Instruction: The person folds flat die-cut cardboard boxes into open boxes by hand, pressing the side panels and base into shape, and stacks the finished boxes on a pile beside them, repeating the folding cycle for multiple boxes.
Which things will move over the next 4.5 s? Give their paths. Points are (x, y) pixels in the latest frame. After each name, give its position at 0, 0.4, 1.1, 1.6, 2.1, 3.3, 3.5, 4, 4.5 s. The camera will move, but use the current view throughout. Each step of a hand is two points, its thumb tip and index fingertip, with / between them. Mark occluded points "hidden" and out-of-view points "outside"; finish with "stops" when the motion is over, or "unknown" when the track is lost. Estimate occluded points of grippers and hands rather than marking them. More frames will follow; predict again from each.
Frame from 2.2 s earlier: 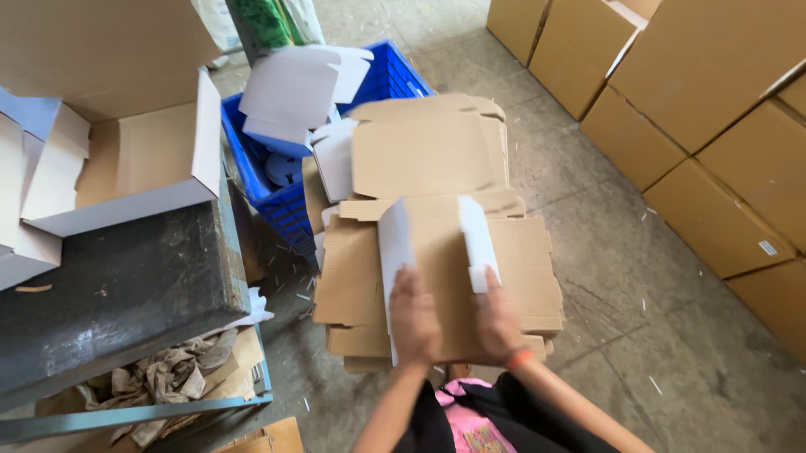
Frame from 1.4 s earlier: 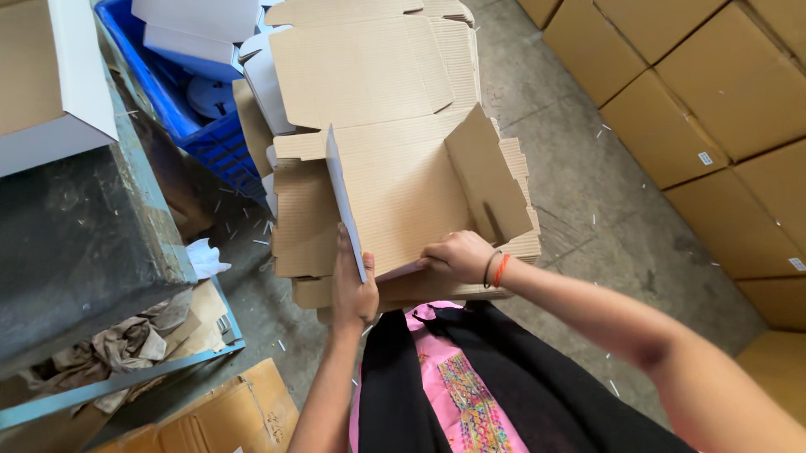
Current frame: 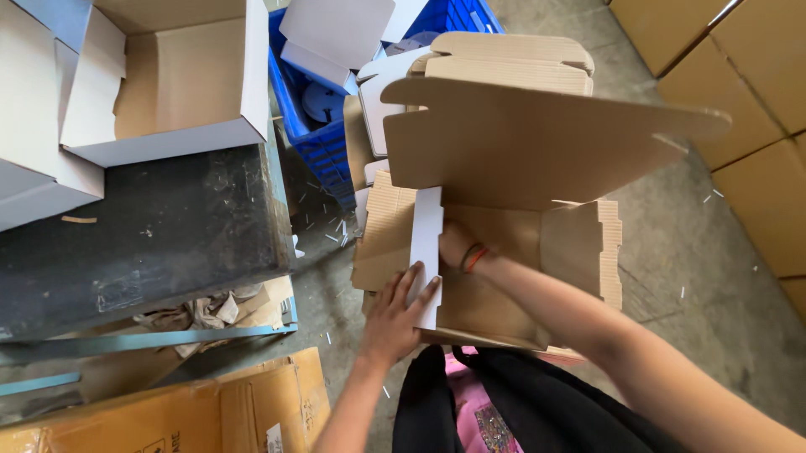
white and brown die-cut cardboard box: (497, 208) (491, 199) (494, 205) (458, 209) (460, 193) (251, 116) (167, 89) (224, 111) (224, 111)
left hand: (419, 321)/(432, 281) (419, 218)/(416, 215) (403, 240)/(395, 207) (517, 336)/(484, 326) (530, 327)/(503, 306) (305, 148)/(330, 126) (190, 95)/(181, 62) (372, 236)/(342, 211) (357, 243)/(330, 234)
right hand: (422, 238)/(419, 230) (508, 237)/(513, 238) (557, 217)/(574, 214) (518, 242)/(527, 218) (549, 183)/(526, 177) (576, 165)/(561, 167) (586, 221)/(585, 218) (568, 282)/(601, 272) (585, 292)/(589, 263)

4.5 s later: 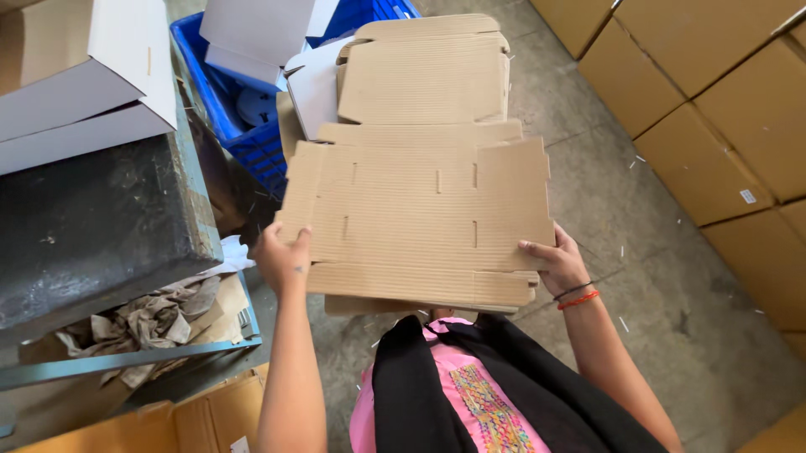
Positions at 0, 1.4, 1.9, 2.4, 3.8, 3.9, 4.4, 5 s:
white and brown die-cut cardboard box: (416, 170) (424, 167) (429, 169) (436, 184) (439, 184) (437, 181) (430, 177) (407, 176)
left hand: (304, 231)/(274, 226) (392, 250)/(385, 227) (388, 251)/(369, 225) (370, 284)/(363, 273) (372, 194)/(364, 185) (369, 185)/(362, 178) (348, 216)/(341, 195) (485, 297)/(458, 291)
right hand: (526, 244)/(528, 218) (489, 244)/(492, 212) (445, 275)/(446, 273) (342, 136)/(341, 141) (469, 209)/(466, 208) (471, 210)/(470, 210) (496, 188)/(504, 185) (503, 195)/(507, 192)

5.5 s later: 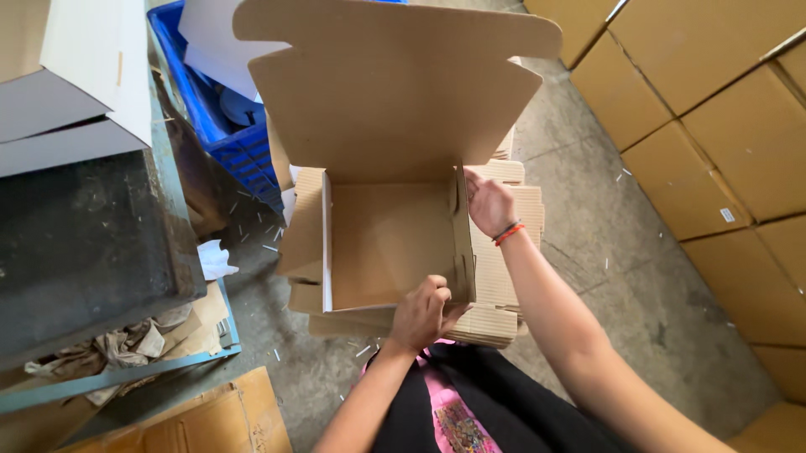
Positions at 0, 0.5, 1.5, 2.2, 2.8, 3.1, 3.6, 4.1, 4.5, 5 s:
white and brown die-cut cardboard box: (393, 182) (388, 196) outside (3, 20) (3, 20) (3, 20) hidden hidden hidden hidden
white and brown die-cut cardboard box: hidden hidden (416, 197) (417, 197) (432, 158) (424, 163) (404, 183) (411, 195) stops
left hand: (471, 309)/(449, 293) (469, 296)/(453, 262) outside (334, 281)/(289, 265) (295, 288)/(289, 269) (293, 289)/(288, 271) (427, 274)/(415, 245) (347, 277)/(347, 264) (344, 278)/(347, 267) (334, 281)/(342, 267)
right hand: (478, 174)/(460, 165) (438, 204)/(455, 183) (512, 221)/(509, 216) (524, 244)/(562, 227) (559, 254)/(560, 236) (564, 260)/(556, 239) (444, 272)/(440, 244) (442, 320)/(439, 312) (447, 340)/(444, 312) (451, 349)/(453, 330)

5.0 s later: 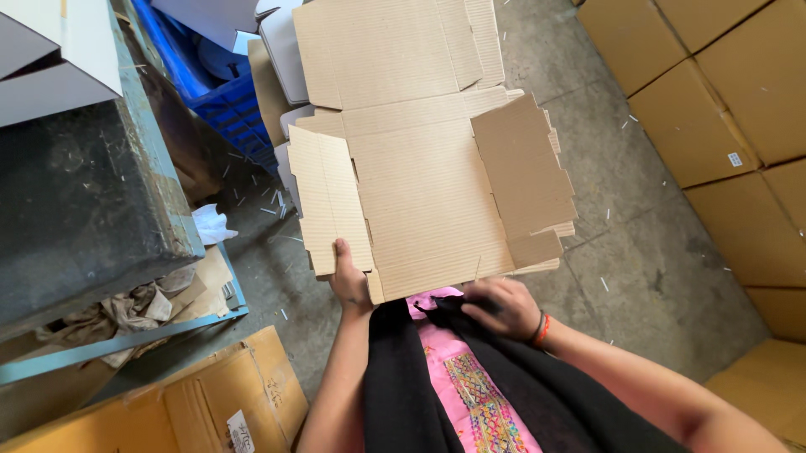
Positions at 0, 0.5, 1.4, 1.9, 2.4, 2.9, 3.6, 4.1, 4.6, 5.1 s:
white and brown die-cut cardboard box: (413, 151) (414, 151) (414, 148) (417, 145) (435, 143) (434, 143) (448, 142) (441, 144) (436, 139) (410, 142)
left hand: (337, 241)/(344, 227) (383, 240)/(360, 214) (370, 243)/(360, 222) (372, 245)/(361, 223) (383, 249)/(372, 227) (381, 245)/(369, 226) (404, 262)/(401, 228) (359, 139)/(353, 129) (370, 199)/(348, 169) (489, 260)/(471, 265)
right hand: (458, 305)/(460, 287) (455, 263)/(454, 257) (480, 228)/(478, 230) (477, 235)/(483, 233) (331, 87)/(325, 93) (357, 106)/(372, 114) (398, 181)/(396, 182) (448, 179)/(450, 182) (496, 155)/(512, 144) (475, 182)/(475, 152)

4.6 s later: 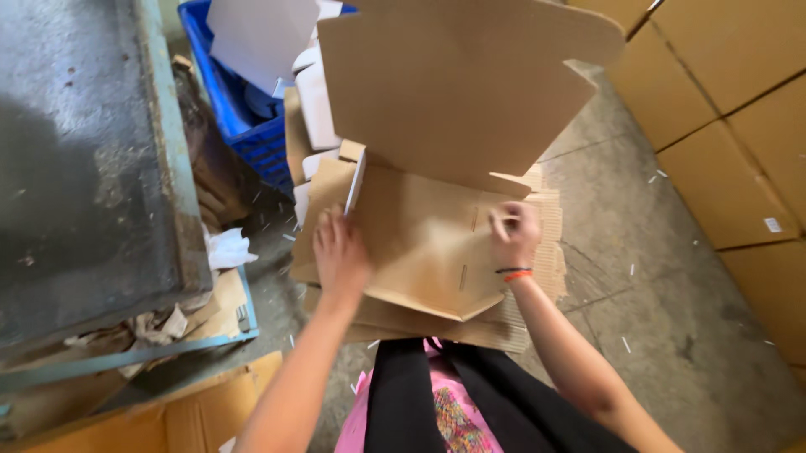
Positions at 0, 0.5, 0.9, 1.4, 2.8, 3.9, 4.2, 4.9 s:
white and brown die-cut cardboard box: (435, 189) (408, 193) (401, 190) (392, 185) (25, 114) (78, 101) stops
white and brown die-cut cardboard box: hidden hidden hidden hidden (435, 192) (445, 151) (437, 180) (442, 189)
left hand: (368, 241)/(349, 213) (474, 308)/(456, 311) (477, 321)/(451, 310) (473, 299)/(452, 260) (173, 172)/(158, 142) (302, 265)/(298, 248) (303, 275)/(299, 254) (440, 271)/(413, 237)
right hand: (488, 208)/(504, 199) (468, 231)/(469, 204) (508, 188)/(493, 178) (446, 196)/(460, 185) (548, 259)/(565, 248) (572, 261)/(568, 243) (580, 276)/(569, 253) (515, 252)/(523, 229)

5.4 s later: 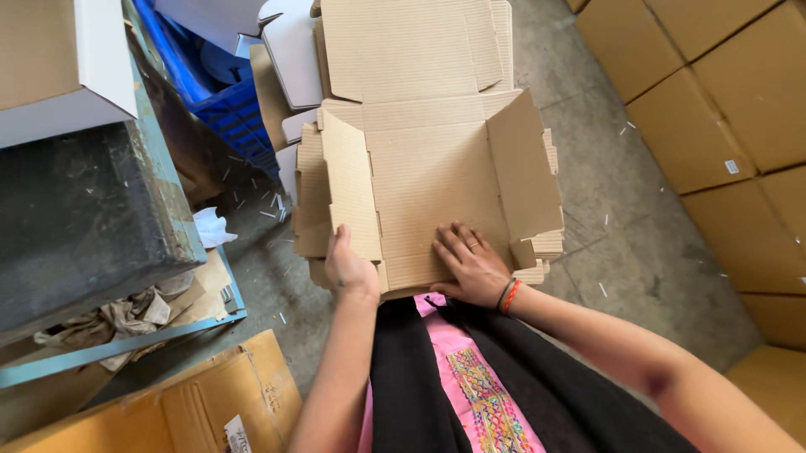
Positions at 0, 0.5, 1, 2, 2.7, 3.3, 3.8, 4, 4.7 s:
white and brown die-cut cardboard box: (426, 151) (425, 141) (425, 140) (429, 158) (431, 147) (424, 145) (406, 167) (404, 170) (397, 166)
left hand: (343, 227)/(346, 214) (339, 215)/(343, 202) (366, 248)/(359, 225) (377, 257)/(364, 225) (358, 145)/(350, 143) (386, 217)/(376, 193) (470, 297)/(436, 288) (470, 296)/(441, 288) (477, 297)/(445, 286)
right hand: (438, 284)/(442, 240) (429, 254)/(439, 247) (388, 173)/(383, 175) (367, 193)/(368, 189) (443, 197)/(444, 196) (495, 159)/(519, 144) (486, 174)/(493, 171) (482, 176)/(487, 176) (500, 162)/(487, 164)

